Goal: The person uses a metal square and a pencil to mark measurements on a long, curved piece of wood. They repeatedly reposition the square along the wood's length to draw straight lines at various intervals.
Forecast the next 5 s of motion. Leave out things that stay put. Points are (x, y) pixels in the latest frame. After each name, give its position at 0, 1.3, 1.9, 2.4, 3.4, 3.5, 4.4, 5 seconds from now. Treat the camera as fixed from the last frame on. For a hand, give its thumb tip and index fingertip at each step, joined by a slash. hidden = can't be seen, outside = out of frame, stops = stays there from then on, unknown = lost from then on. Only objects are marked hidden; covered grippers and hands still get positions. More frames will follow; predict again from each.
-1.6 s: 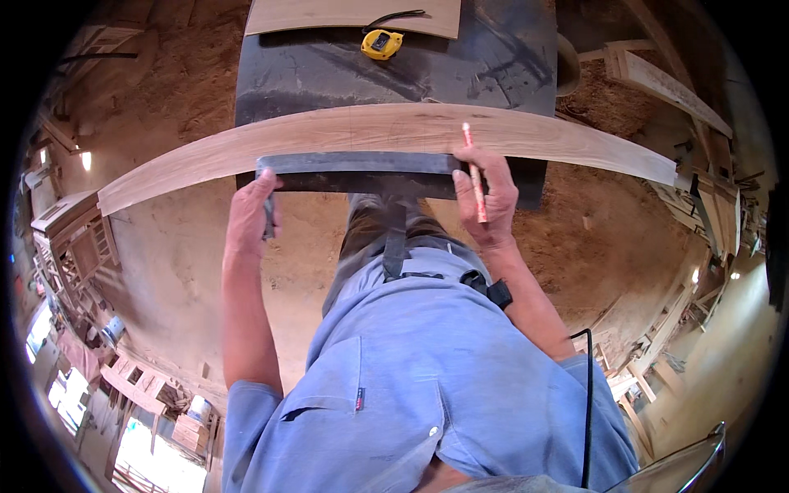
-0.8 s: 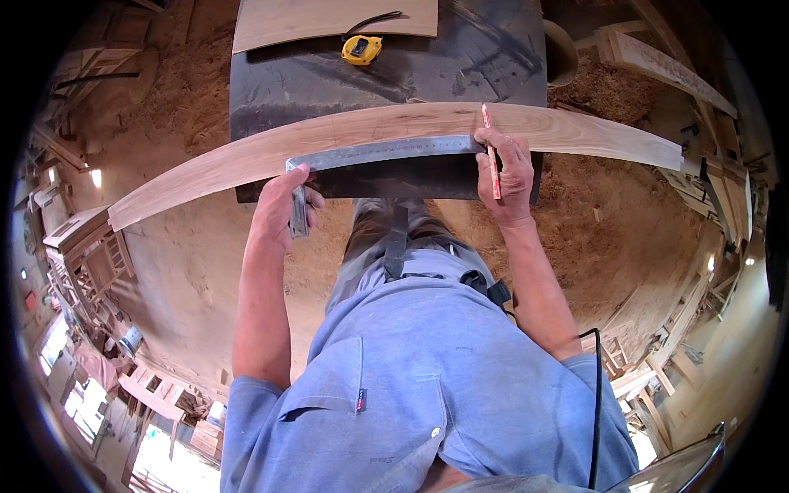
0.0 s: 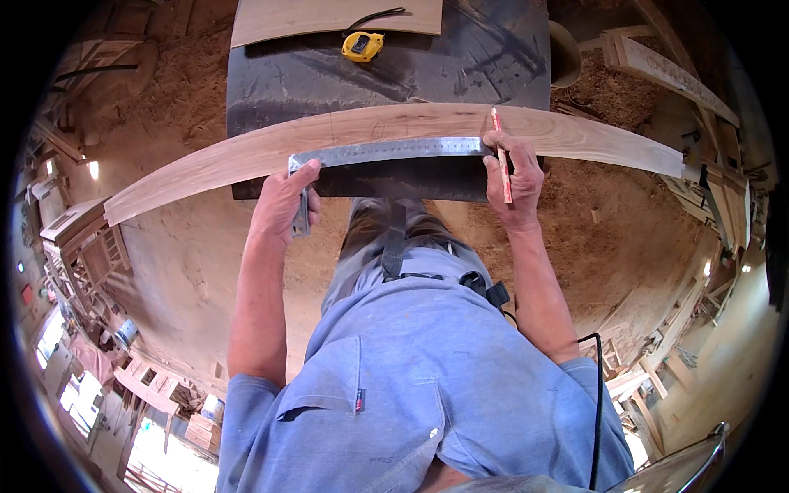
red and tan pencil: (503, 158) (488, 119) (483, 116) (483, 119) (476, 119) (476, 119) (476, 116) (490, 151)
right hand: (495, 160)/(493, 137) (446, 120)/(457, 125) (444, 119)/(446, 126) (449, 128)/(443, 130) (446, 131)/(441, 129) (446, 131)/(441, 129) (446, 128)/(441, 126) (465, 145)/(463, 127)

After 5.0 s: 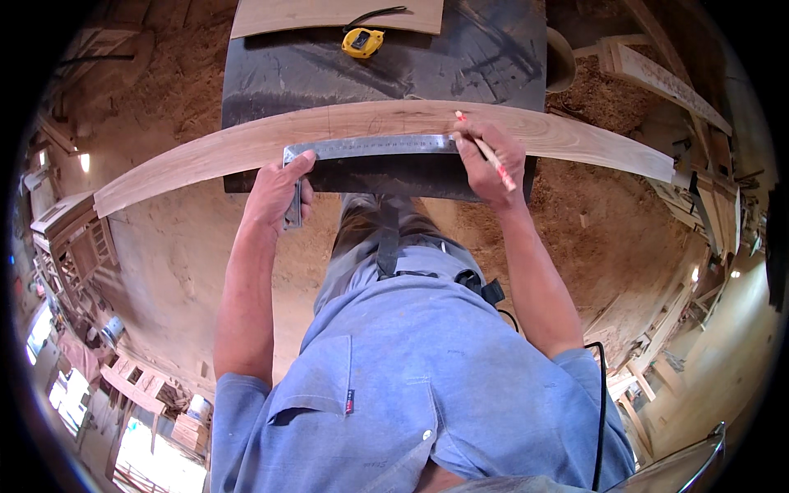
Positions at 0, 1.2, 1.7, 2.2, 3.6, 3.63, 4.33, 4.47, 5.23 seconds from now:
metal try square: (367, 144) (368, 143) (367, 143) (362, 155) (408, 162) stops
red and tan pencil: (486, 150) (484, 156) (483, 155) (476, 182) (475, 207) (475, 209) (447, 150) (446, 137) (436, 217)
left hand: (312, 149)/(310, 170) (308, 147)/(308, 168) (308, 149)/(307, 169) (295, 172)/(293, 181) (377, 105)/(381, 75) stops
right hand: (461, 143)/(459, 126) (463, 153)/(465, 133) (463, 152)/(465, 133) (460, 174)/(461, 158) (466, 186)/(466, 182) (462, 187)/(463, 183) (439, 145)/(441, 126) (437, 134)/(438, 118) (426, 207)/(429, 195)

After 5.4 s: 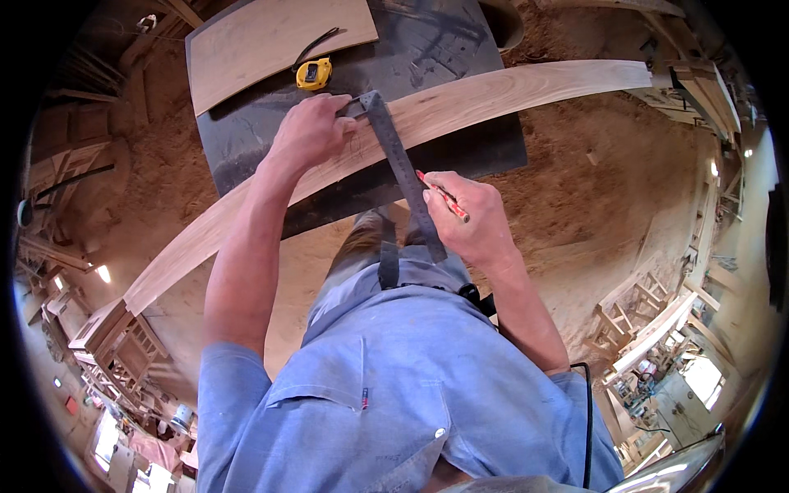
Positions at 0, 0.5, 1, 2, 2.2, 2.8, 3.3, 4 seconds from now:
metal try square: (401, 164) (289, 166) (300, 174) (292, 176) (286, 175) (272, 175) (368, 153) (382, 149)
red and tan pencil: (443, 196) (437, 211) (379, 184) (466, 138) (464, 139) (467, 134) (480, 136) (498, 125)
long wooden plank: (372, 138) (372, 138) (350, 144) (338, 149) (332, 154) (326, 162) (335, 153) (335, 153)
left hand: (345, 124)/(341, 101) (220, 168)/(209, 156) (229, 165)/(215, 153) (217, 168)/(201, 154) (216, 172)/(198, 158) (205, 187)/(185, 180) (316, 220)/(308, 215) (318, 193)/(326, 215)
right hand: (431, 197)/(430, 182) (424, 208)/(423, 199) (359, 183)/(357, 171) (448, 129)/(444, 129) (447, 129)/(444, 130) (444, 127)/(442, 123) (469, 140)/(464, 110) (482, 122)/(478, 106)

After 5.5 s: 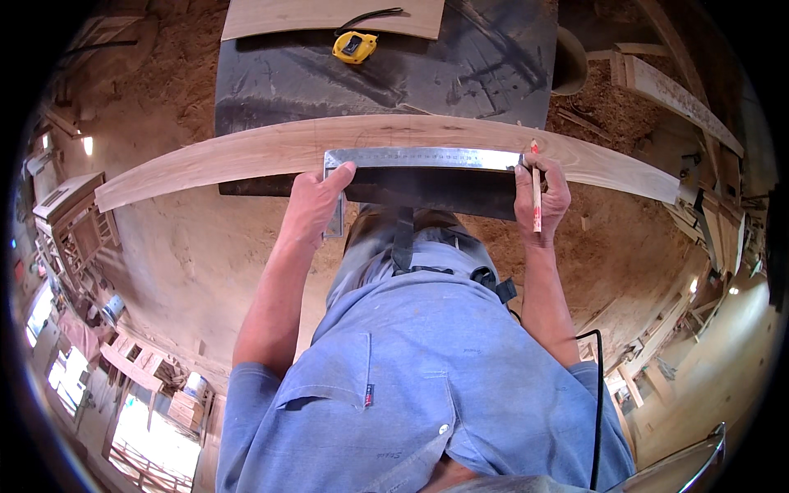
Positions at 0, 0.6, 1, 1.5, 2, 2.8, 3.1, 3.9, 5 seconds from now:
metal try square: (415, 157) (413, 157) (413, 157) (413, 156) (413, 155) (405, 154) stops
red and tan pencil: (536, 187) (536, 186) (539, 185) (540, 183) (540, 183) (523, 137) (515, 131) stops
right hand: (522, 169)/(527, 158) (520, 167)/(526, 157) (521, 166)/(527, 158) (522, 165)/(527, 157) (523, 164)/(528, 156) (486, 136)/(489, 143) (481, 132)/(478, 141) stops

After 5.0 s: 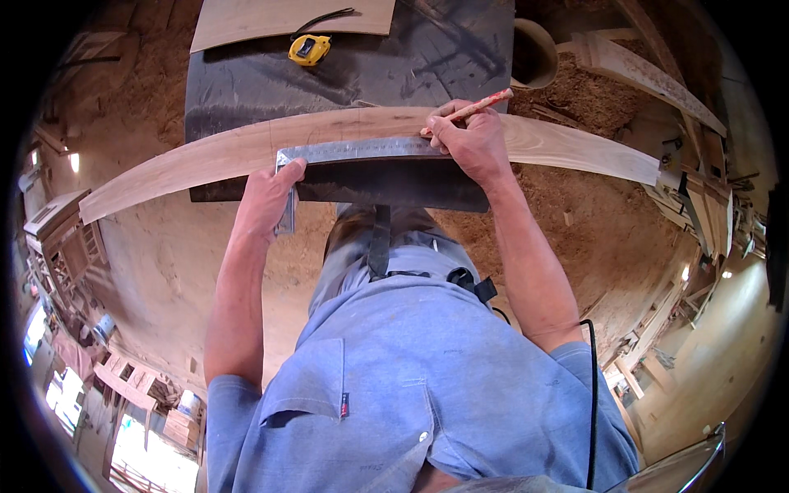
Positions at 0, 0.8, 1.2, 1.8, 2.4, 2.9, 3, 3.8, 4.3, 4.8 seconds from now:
red and tan pencil: (469, 111) (465, 111) (486, 141) (475, 160) (480, 159) stops
right hand: (430, 120)/(429, 129) (429, 120)/(428, 129) (444, 127)/(444, 119) (452, 152)/(456, 135) stops

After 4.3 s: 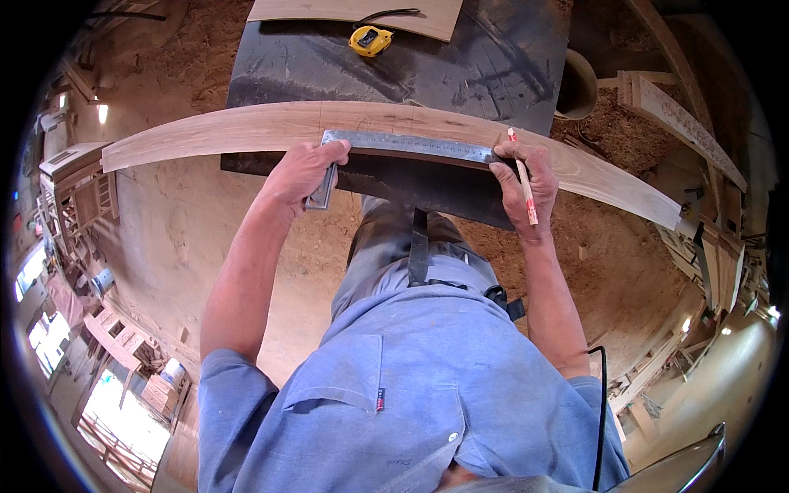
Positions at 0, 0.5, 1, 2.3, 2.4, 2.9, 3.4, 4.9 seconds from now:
metal try square: (406, 143) (404, 143) (406, 142) (444, 168) stops
red and tan pencil: (524, 176) (523, 177) (519, 178) (498, 250) (494, 254) (489, 241) (478, 230) (469, 243)
left hand: (347, 140)/(341, 163) (347, 139)/(340, 163) (342, 138)/(334, 160) (421, 106)/(421, 83) (424, 108)/(424, 85) stops
right hand: (497, 165)/(504, 150) (495, 166)/(503, 151) (494, 165)/(502, 151) (481, 230)/(492, 220) (479, 232)/(489, 223) (471, 220)/(481, 205) (467, 209)/(472, 204) (461, 234)/(465, 216)

